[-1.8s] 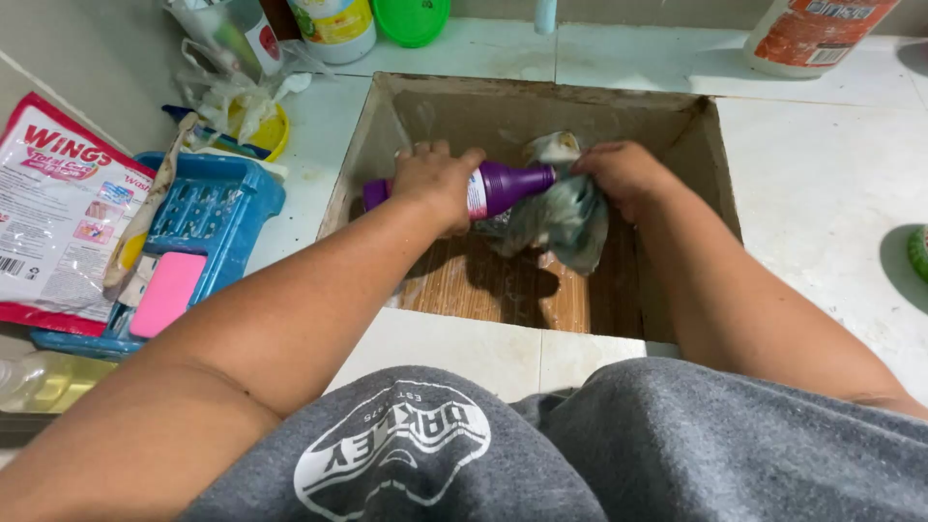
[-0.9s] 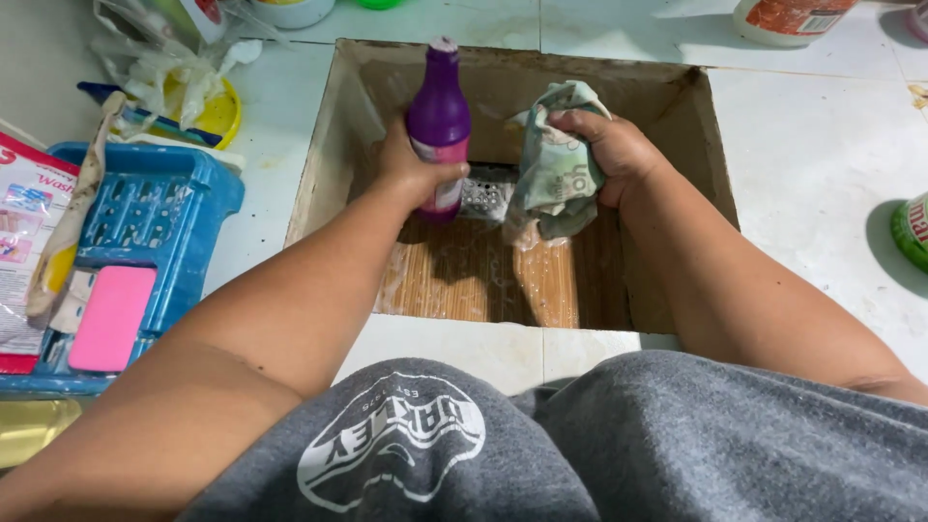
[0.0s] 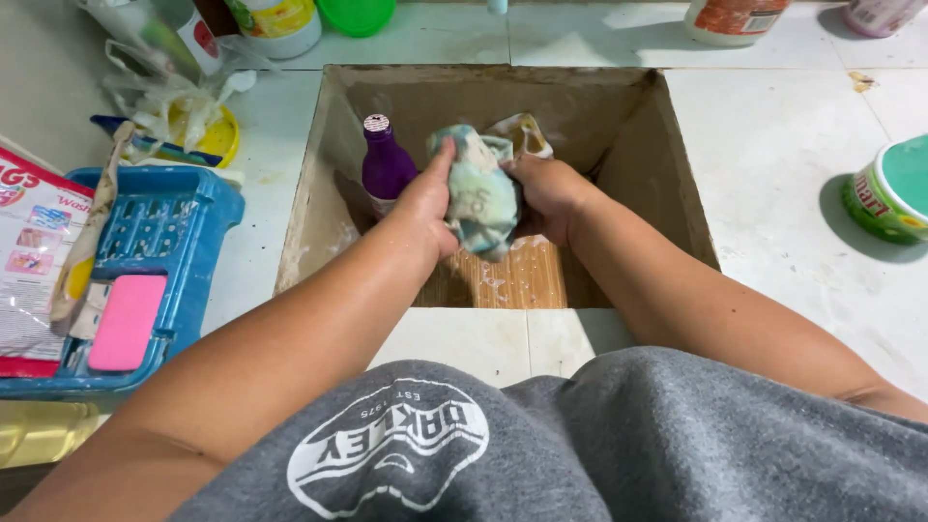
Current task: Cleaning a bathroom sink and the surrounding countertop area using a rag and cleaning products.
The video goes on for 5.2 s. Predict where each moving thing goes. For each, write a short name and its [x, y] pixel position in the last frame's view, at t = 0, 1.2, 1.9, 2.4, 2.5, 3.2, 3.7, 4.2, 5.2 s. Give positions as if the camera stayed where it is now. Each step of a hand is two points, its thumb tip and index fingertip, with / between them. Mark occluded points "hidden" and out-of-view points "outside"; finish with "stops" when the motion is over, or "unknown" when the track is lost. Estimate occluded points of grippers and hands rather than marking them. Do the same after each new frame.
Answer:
pale green patterned rag: [478, 191] [556, 241] [715, 238] outside outside outside [865, 233] outside outside
round green dish paste tub: [895, 190] [895, 190] [895, 190] outside outside outside stops
left hand: [452, 135]/[488, 160] [561, 143]/[571, 184] [687, 158]/[667, 177] [676, 188]/[651, 196] [696, 195]/[672, 202] [695, 227]/[682, 236] [688, 234]/[676, 245] [702, 239]/[690, 251] [690, 180]/[656, 166]
right hand: [503, 158]/[488, 174] [534, 193]/[543, 167] [747, 225]/[710, 182] outside outside outside [905, 201]/[892, 156] outside outside

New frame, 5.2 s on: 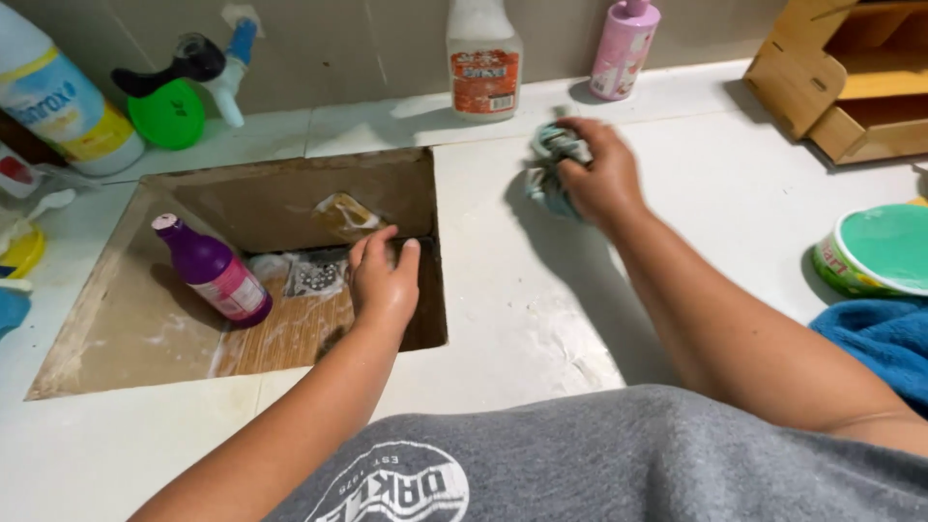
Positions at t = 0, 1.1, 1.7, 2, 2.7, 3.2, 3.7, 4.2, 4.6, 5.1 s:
pale green patterned rag: [557, 167] [493, 261] [532, 204] [531, 159] [553, 113] [574, 158] [671, 111] [679, 113] [514, 177] [550, 158]
left hand: [408, 242]/[390, 232] [452, 240]/[444, 227] [442, 254]/[426, 237] [455, 252]/[437, 236] [448, 244]/[432, 230] [446, 246]/[429, 233] [449, 249]/[433, 238] stops
right hand: [559, 163]/[554, 123] [506, 303]/[471, 260] [542, 235]/[523, 200] [538, 182]/[522, 150] [547, 118]/[551, 81] [574, 161]/[565, 137] [683, 89]/[691, 82] [682, 106]/[695, 85] [526, 203]/[509, 165] [553, 180]/[549, 143]

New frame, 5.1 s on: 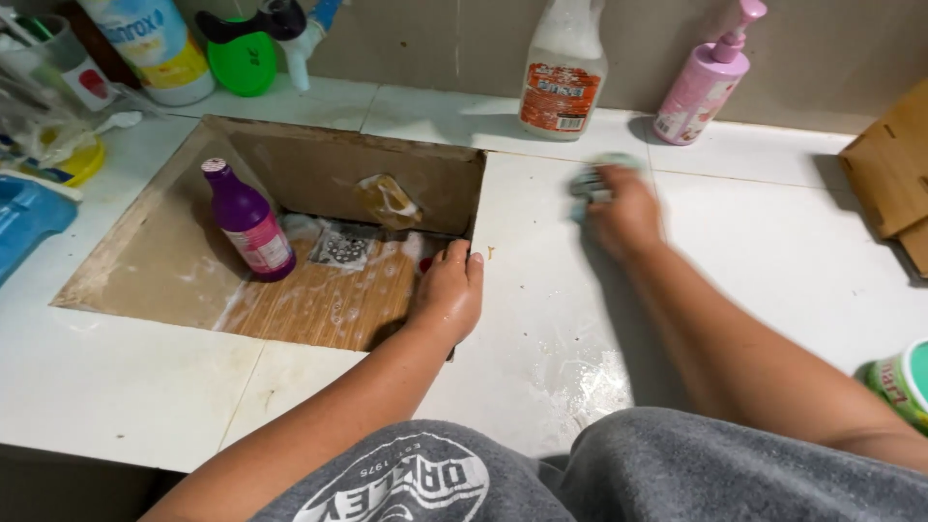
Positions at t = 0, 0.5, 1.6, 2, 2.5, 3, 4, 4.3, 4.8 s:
pale green patterned rag: [599, 184] [503, 236] [503, 236] [503, 236] [510, 191] [556, 98] [569, 244] [645, 286] [583, 316]
clear spray bottle with orange label: [563, 73] [562, 68] [683, 67] [695, 54] [678, 82] stops
right hand: [598, 207]/[601, 168] [523, 121]/[578, 68] [646, 122]/[714, 98] [646, 114]/[733, 82] [530, 212]/[526, 163] [529, 116]/[549, 86] [592, 268]/[576, 222] [675, 273]/[669, 232] [567, 376]/[573, 310]

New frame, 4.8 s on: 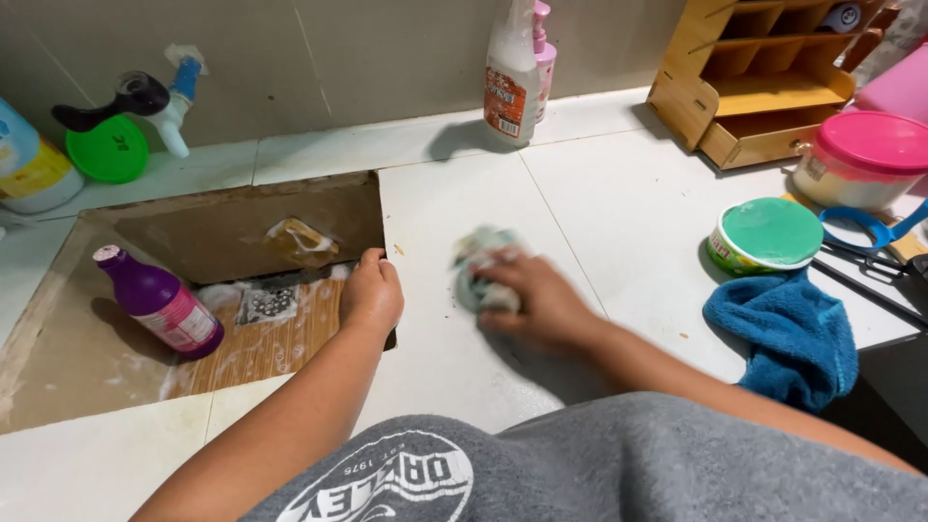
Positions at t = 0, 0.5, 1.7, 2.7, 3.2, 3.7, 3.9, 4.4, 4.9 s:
pale green patterned rag: [486, 271] [600, 248] [634, 193] [608, 188] [598, 176] [603, 172] [590, 151] [569, 118] [576, 130]
left hand: [382, 258]/[381, 251] [386, 255]/[384, 252] [380, 256]/[379, 254] [387, 258]/[384, 258] [405, 254]/[389, 255] [402, 253]/[380, 251] stops
right hand: [486, 324]/[477, 269] [599, 276]/[598, 240] [635, 182]/[664, 161] [621, 180]/[630, 154] [603, 176]/[609, 152] [613, 159]/[635, 135] [595, 139]/[616, 118] [568, 108]/[576, 89] [570, 126]/[565, 109]

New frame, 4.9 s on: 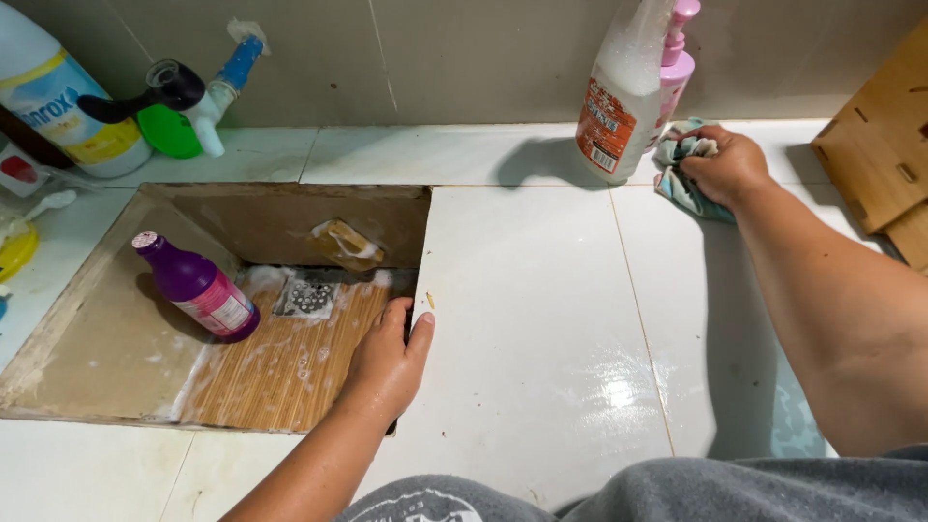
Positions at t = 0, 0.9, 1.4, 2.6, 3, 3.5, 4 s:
pale green patterned rag: [689, 170] [690, 317] [507, 439] [401, 275] [334, 268] [479, 191] [301, 146]
left hand: [428, 315]/[413, 306] [421, 322]/[402, 309] [407, 316]/[406, 311] [264, 316]/[286, 303] [248, 314]/[268, 301] [280, 375]/[298, 356] [266, 386]/[284, 363]
right hand: [682, 165]/[681, 141] [687, 324]/[672, 284] [511, 473]/[480, 432] [399, 267]/[407, 230] [342, 251]/[328, 221] [449, 184]/[499, 155] [293, 151]/[287, 125]

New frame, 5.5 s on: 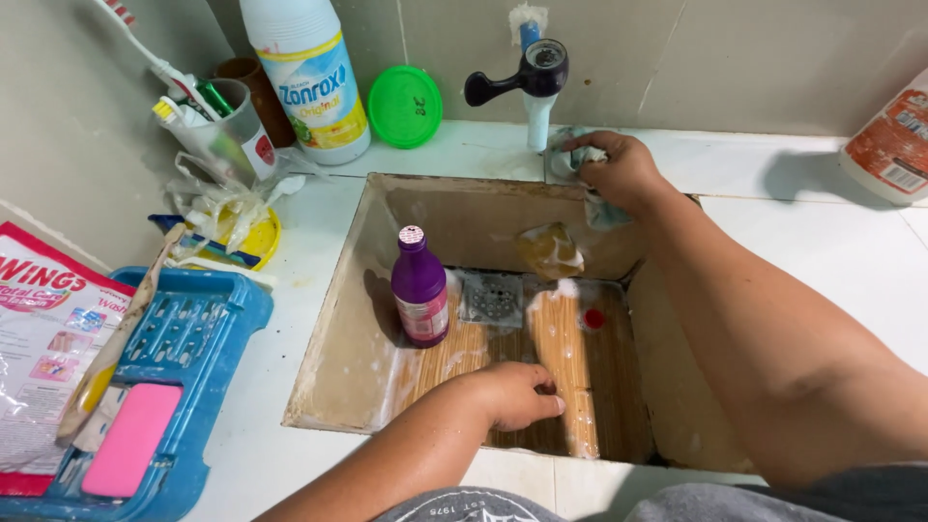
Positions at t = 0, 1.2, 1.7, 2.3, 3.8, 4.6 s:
pale green patterned rag: [584, 171] [632, 167] [565, 191] [674, 251] [524, 279] [522, 267]
left hand: [561, 408]/[548, 392] [563, 416]/[550, 397] [557, 413]/[539, 398] [539, 379]/[526, 375] [507, 143]/[473, 78] [520, 216]/[491, 184]
right hand: [583, 172]/[566, 151] [643, 141]/[647, 117] [559, 189]/[543, 156] [689, 246]/[656, 227] [506, 186]/[505, 166] [506, 188]/[529, 170]

